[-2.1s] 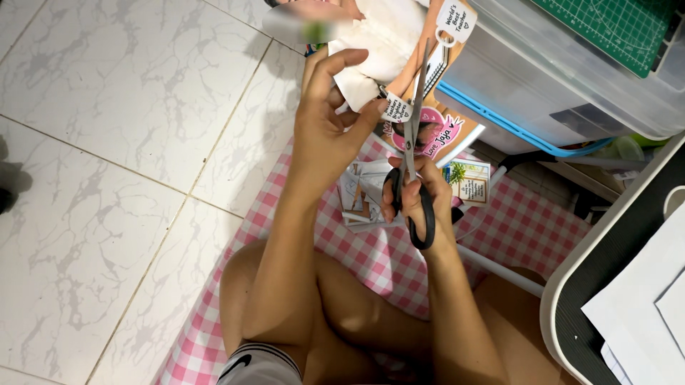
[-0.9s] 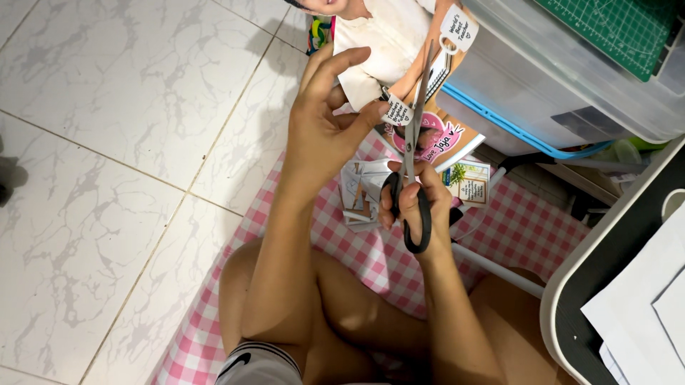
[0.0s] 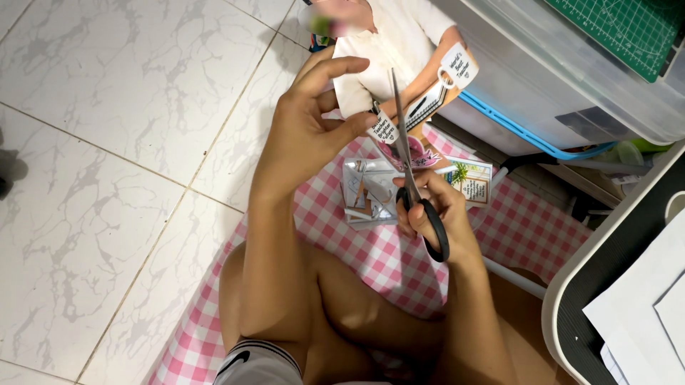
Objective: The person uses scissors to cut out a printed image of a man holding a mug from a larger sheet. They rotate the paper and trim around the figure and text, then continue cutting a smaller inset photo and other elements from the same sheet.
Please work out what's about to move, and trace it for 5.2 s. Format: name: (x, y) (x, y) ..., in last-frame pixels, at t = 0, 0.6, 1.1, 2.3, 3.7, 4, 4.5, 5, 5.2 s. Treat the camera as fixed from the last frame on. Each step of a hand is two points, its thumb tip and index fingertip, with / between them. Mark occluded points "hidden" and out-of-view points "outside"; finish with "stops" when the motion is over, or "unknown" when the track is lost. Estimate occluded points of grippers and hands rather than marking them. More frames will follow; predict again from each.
black-handled scissors: (409, 174) (407, 185) (406, 186) (406, 182) (401, 180) (408, 173) (404, 165) (405, 153) (408, 149)
printed Teacher's Day sheet showing a man with a mug: (387, 53) (385, 72) (386, 75) (391, 82) (396, 79) (401, 66) (393, 64) (389, 55) (389, 51)
left hand: (374, 120)/(369, 68) (370, 134)/(371, 79) (367, 139)/(370, 84) (374, 144)/(379, 89) (374, 139)/(376, 68) (381, 132)/(378, 63) (389, 105)/(380, 56) (388, 95)/(371, 53) (392, 96)/(377, 57)
right hand: (415, 207)/(398, 189) (414, 219)/(402, 202) (413, 221)/(404, 204) (418, 218)/(399, 198) (425, 226)/(392, 202) (429, 221)/(393, 192) (421, 211)/(388, 186) (424, 198)/(386, 171) (425, 192)/(387, 164)

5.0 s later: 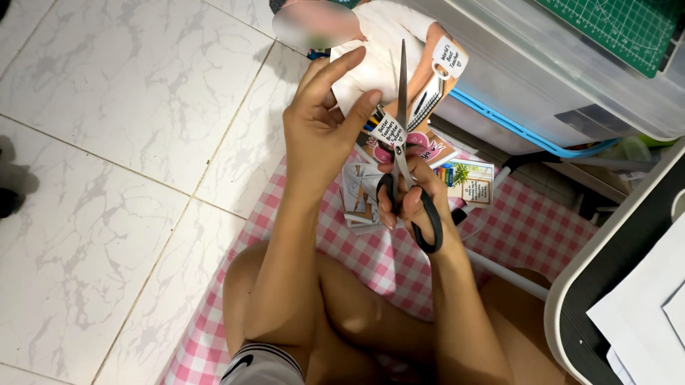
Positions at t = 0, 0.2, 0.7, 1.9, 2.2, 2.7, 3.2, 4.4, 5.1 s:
black-handled scissors: (400, 152) (403, 148) (415, 142) (420, 139) (420, 138) (421, 136) (422, 136) (429, 141) (428, 140)
printed Teacher's Day sheet showing a man with a mug: (379, 56) (379, 52) (376, 47) (376, 49) (374, 47) (372, 47) (372, 49) (366, 65) (365, 64)
left hand: (380, 95)/(362, 54) (384, 96)/(367, 57) (395, 104)/(381, 60) (407, 103)/(388, 57) (405, 101)/(385, 54) (402, 101)/(382, 54) (400, 101)/(381, 55) (394, 98)/(375, 60) (395, 97)/(375, 57)
right hand: (419, 197)/(383, 170) (420, 191)/(384, 164) (425, 185)/(393, 154) (426, 175)/(396, 150) (422, 174)/(397, 152) (417, 175)/(398, 154) (414, 172)/(401, 158) (395, 183)/(404, 157) (400, 178)/(406, 163)

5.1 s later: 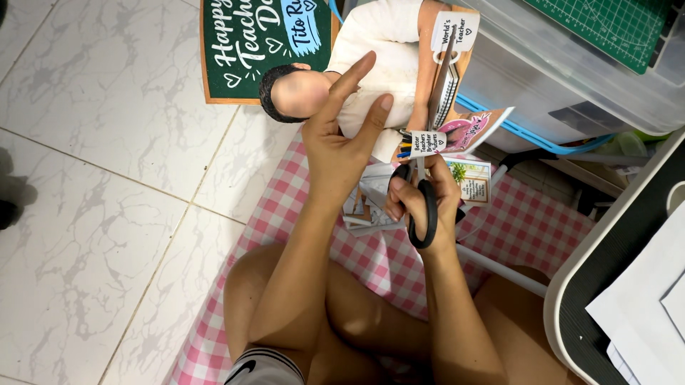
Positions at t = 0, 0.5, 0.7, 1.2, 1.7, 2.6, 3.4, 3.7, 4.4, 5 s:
black-handled scissors: (424, 143) (424, 141) (424, 141) (425, 141) (433, 139) (440, 135) (439, 133) (438, 132) (439, 133) (434, 140)
printed Teacher's Day sheet showing a man with a mug: (360, 71) (360, 71) (360, 71) (362, 70) (368, 73) stops
left hand: (390, 102)/(370, 64) (391, 103)/(371, 66) (391, 102)/(369, 66) (392, 105)/(371, 66) (396, 109)/(377, 70) (401, 116)/(383, 74) (400, 113)/(380, 73) (401, 114)/(381, 72) (398, 113)/(379, 72) (389, 111)/(358, 64)
right hand: (397, 182)/(403, 166) (396, 178)/(404, 171) (395, 176)/(403, 171) (397, 178)/(402, 166) (402, 168)/(405, 162) (408, 171)/(413, 163) (404, 171)/(410, 160) (404, 171)/(411, 162) (403, 169)/(410, 161) (412, 188)/(411, 164)

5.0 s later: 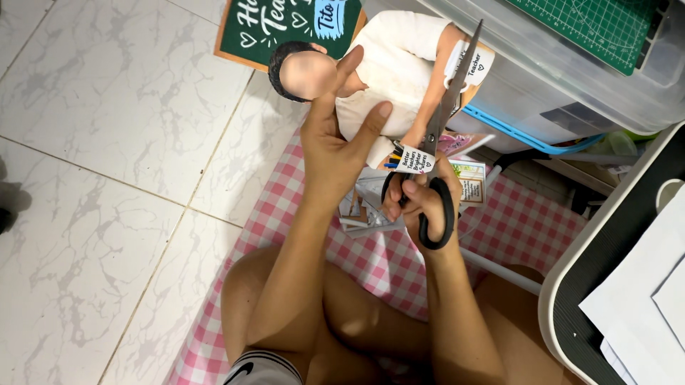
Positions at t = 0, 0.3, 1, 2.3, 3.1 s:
black-handled scissors: (431, 138) (435, 135) (438, 135) (442, 129) (434, 137)
right hand: (410, 185)/(409, 162) (408, 176)/(413, 164) (402, 180)/(403, 163) (406, 163)/(409, 164) (408, 190)/(409, 162)

